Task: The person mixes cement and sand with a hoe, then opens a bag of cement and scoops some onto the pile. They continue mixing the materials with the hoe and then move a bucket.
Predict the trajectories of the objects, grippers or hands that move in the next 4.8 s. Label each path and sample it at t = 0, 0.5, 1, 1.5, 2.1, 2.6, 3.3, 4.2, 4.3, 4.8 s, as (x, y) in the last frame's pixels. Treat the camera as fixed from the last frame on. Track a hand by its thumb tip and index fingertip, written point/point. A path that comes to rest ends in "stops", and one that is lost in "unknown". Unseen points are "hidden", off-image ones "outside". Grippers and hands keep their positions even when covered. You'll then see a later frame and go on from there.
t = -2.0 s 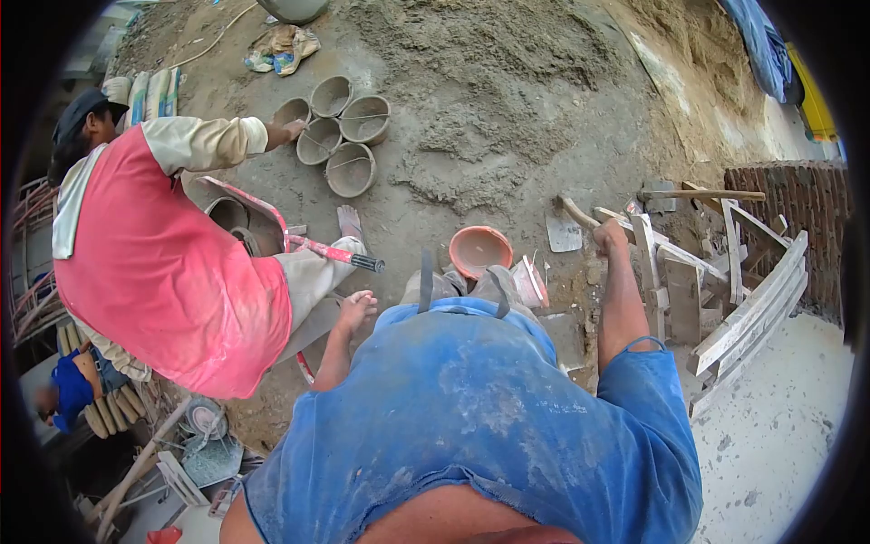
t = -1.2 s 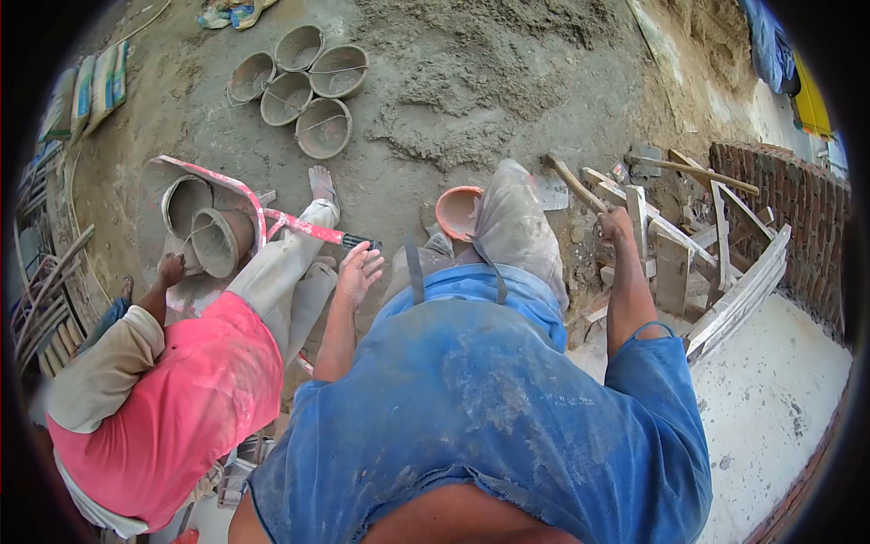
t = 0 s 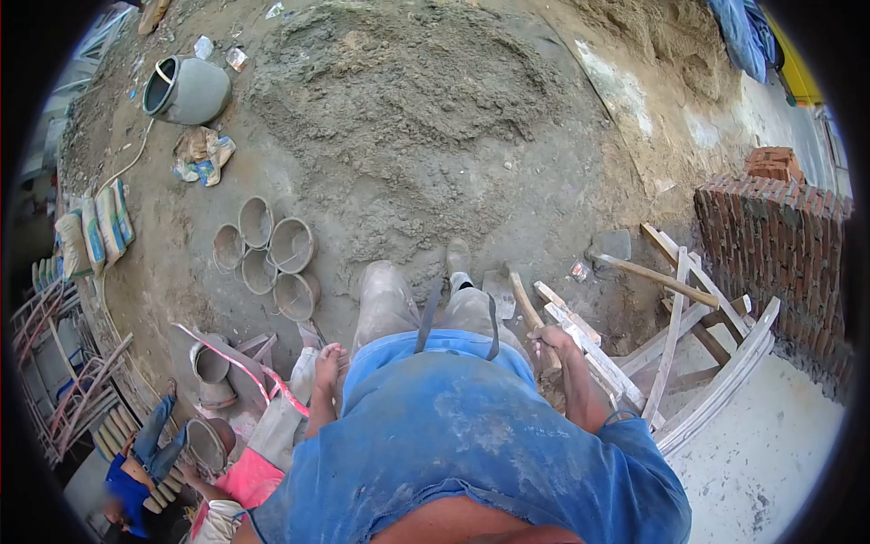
hoe with wooden handle: (526, 310) (553, 115) (525, 21) (586, 26) (615, 54) (598, 55) (544, 61) (411, 44) (413, 56) (464, 24)
left hand: (337, 345)/(340, 341) (445, 141)/(448, 142) (492, 48)/(498, 56) (454, 142)/(449, 149) (615, 35)/(605, 51) (595, 67)/(587, 71) (509, 129)/(505, 130) (388, 96)/(386, 101) (385, 124)/(382, 128) (440, 70)/(437, 66)
right hand: (530, 330)/(534, 335) (552, 149)/(557, 151) (526, 29)/(531, 32) (612, 41)/(615, 44) (610, 61)/(609, 62) (576, 66)/(572, 72) (528, 65)/(530, 66) (402, 63)/(414, 64) (396, 75)/(404, 78) (464, 19)/(467, 21)

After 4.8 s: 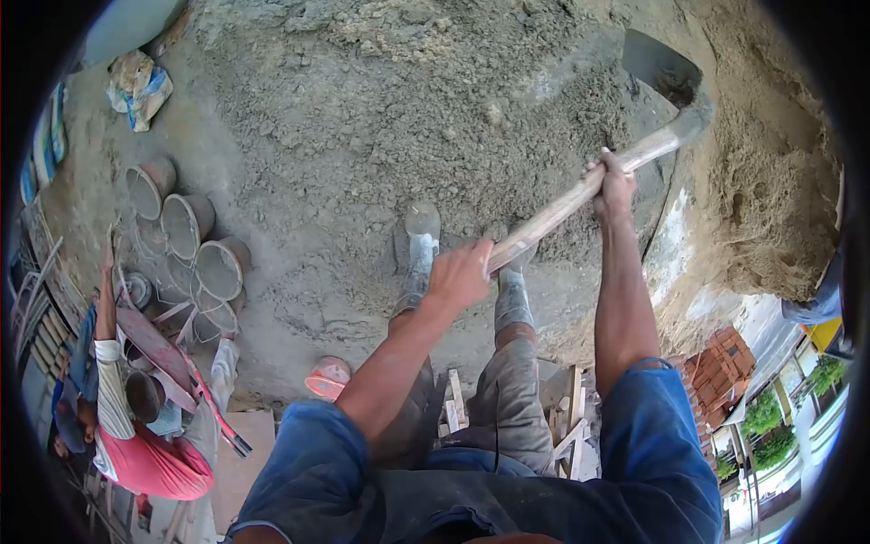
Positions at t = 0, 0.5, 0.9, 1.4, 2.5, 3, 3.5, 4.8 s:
hoe with wooden handle: (591, 184) (498, 233) (565, 233) (534, 260) (471, 327) (597, 314) (463, 356) (581, 58)
left hand: (480, 268)/(482, 251) (359, 353)/(360, 339) (424, 334)/(427, 320) (397, 362)/(402, 349) (337, 431)/(341, 422) (507, 341)/(513, 336) (344, 444)/(347, 436) (477, 247)/(472, 222)
right hand: (601, 149)/(601, 153) (460, 235)/(461, 239) (529, 233)/(532, 234) (497, 258)/(495, 262) (428, 339)/(429, 337) (585, 294)/(584, 295) (426, 357)/(429, 359) (539, 77)/(563, 70)

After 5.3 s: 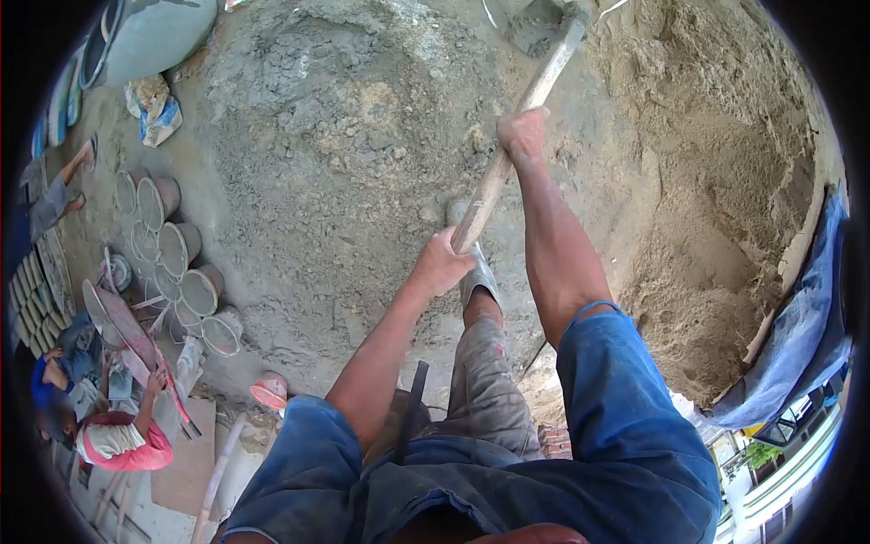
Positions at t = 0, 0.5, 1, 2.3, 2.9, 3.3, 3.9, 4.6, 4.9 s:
hoe with wooden handle: (525, 116) (443, 153) (314, 289) (378, 233) (315, 266) (275, 220) (325, 256) (327, 314) (339, 335)
left hand: (469, 261)/(464, 241) (401, 300)/(405, 287) (286, 416)/(285, 405) (333, 342)/(328, 332) (284, 364)/(280, 353) (295, 329)/(287, 322) (384, 396)/(377, 385) (418, 431)/(414, 421) (443, 452)/(439, 441)
right hand: (510, 118)/(536, 114) (446, 129)/(458, 133) (303, 300)/(317, 292) (359, 231)/(362, 231) (311, 266)/(317, 264) (267, 227)/(270, 225) (320, 299)/(329, 284) (338, 330)/(341, 332) (344, 367)/(348, 365)

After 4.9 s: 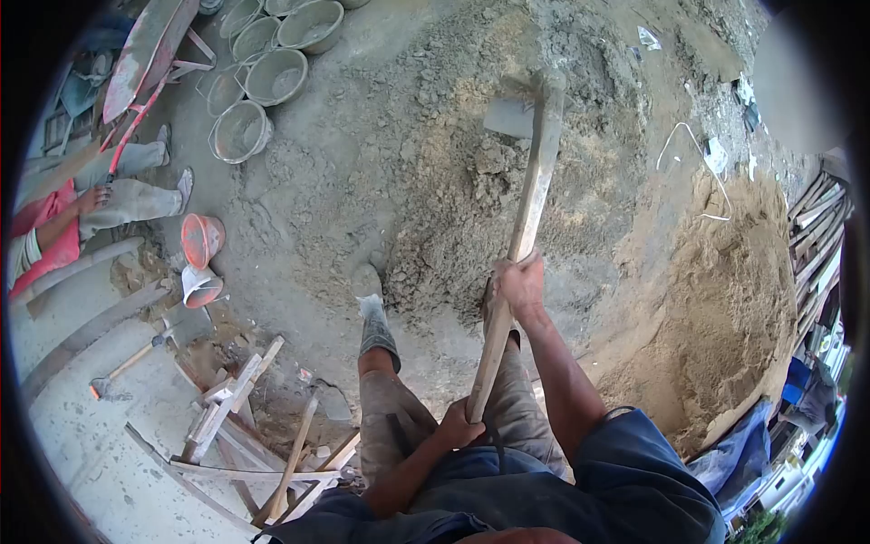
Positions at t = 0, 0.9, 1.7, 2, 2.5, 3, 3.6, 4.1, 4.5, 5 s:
hoe with wooden handle: (527, 224) (419, 263) (429, 270) (423, 325) (552, 288) (604, 317) (572, 392) (563, 413) (564, 398) (569, 407)
left hand: (482, 418)/(480, 405) (382, 393)/(382, 379) (365, 401)/(363, 384) (344, 434)/(342, 423) (453, 407)/(449, 373) (455, 394)/(455, 369) (301, 410)/(304, 402) (313, 420)/(318, 415) unknown
right hand: (501, 254)/(508, 255) (398, 273)/(399, 278) (407, 281)/(406, 287) (392, 339)/(396, 338) (532, 266)/(531, 267) (596, 332)/(596, 335) (573, 413)/(577, 411) (586, 421)/(588, 431) (586, 409)/(592, 414) (588, 420)/(591, 426)

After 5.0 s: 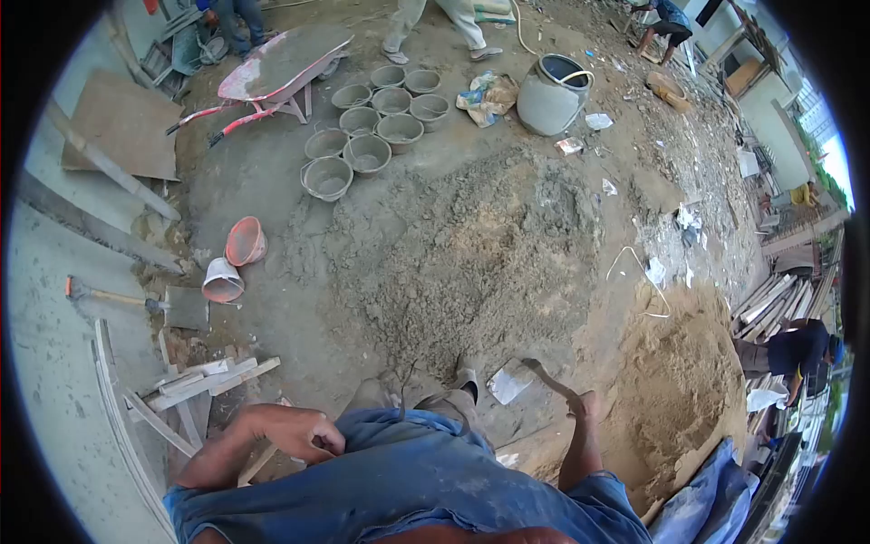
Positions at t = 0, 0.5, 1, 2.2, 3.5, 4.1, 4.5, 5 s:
left hand: (331, 462)/(330, 462) (343, 448)/(351, 438) (318, 445)/(327, 442) (334, 448)/(345, 441) (344, 438)/(353, 429) (348, 435)/(358, 424) stops

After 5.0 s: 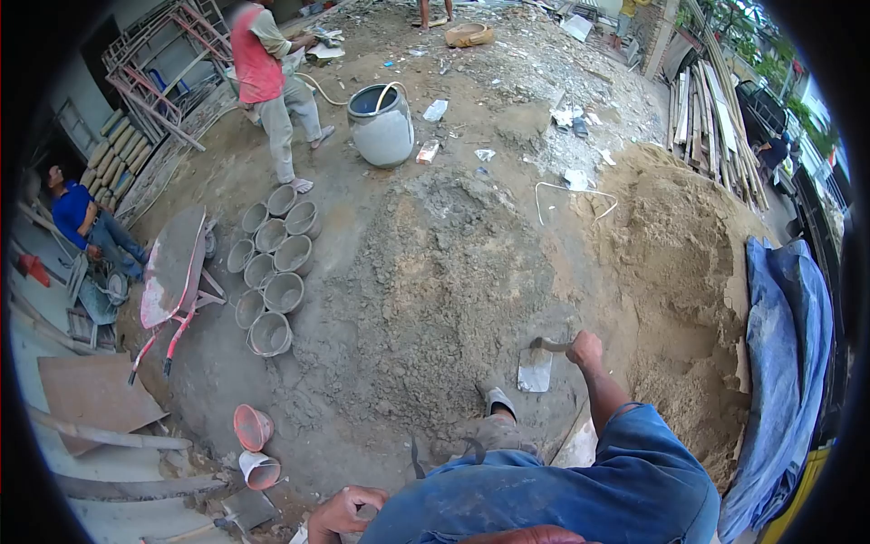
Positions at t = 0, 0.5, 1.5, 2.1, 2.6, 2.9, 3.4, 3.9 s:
hoe with wooden handle: (555, 347) (553, 351) (551, 355) (540, 362) (529, 360) (534, 355) (543, 351) (551, 352)
left hand: (381, 524)/(385, 513) (395, 499)/(398, 494) (335, 301)/(341, 307) (399, 514)/(404, 516) (366, 479)/(366, 472) (373, 489)/(373, 483) (371, 472)/(371, 466) (376, 470)/(376, 465)
right hand: (575, 345)/(578, 343) (567, 345)/(578, 345) (568, 347)/(579, 349) (559, 352)/(567, 352) (545, 352)/(554, 353) (551, 351)/(557, 349) (556, 351)/(558, 347) (569, 362)/(571, 358)

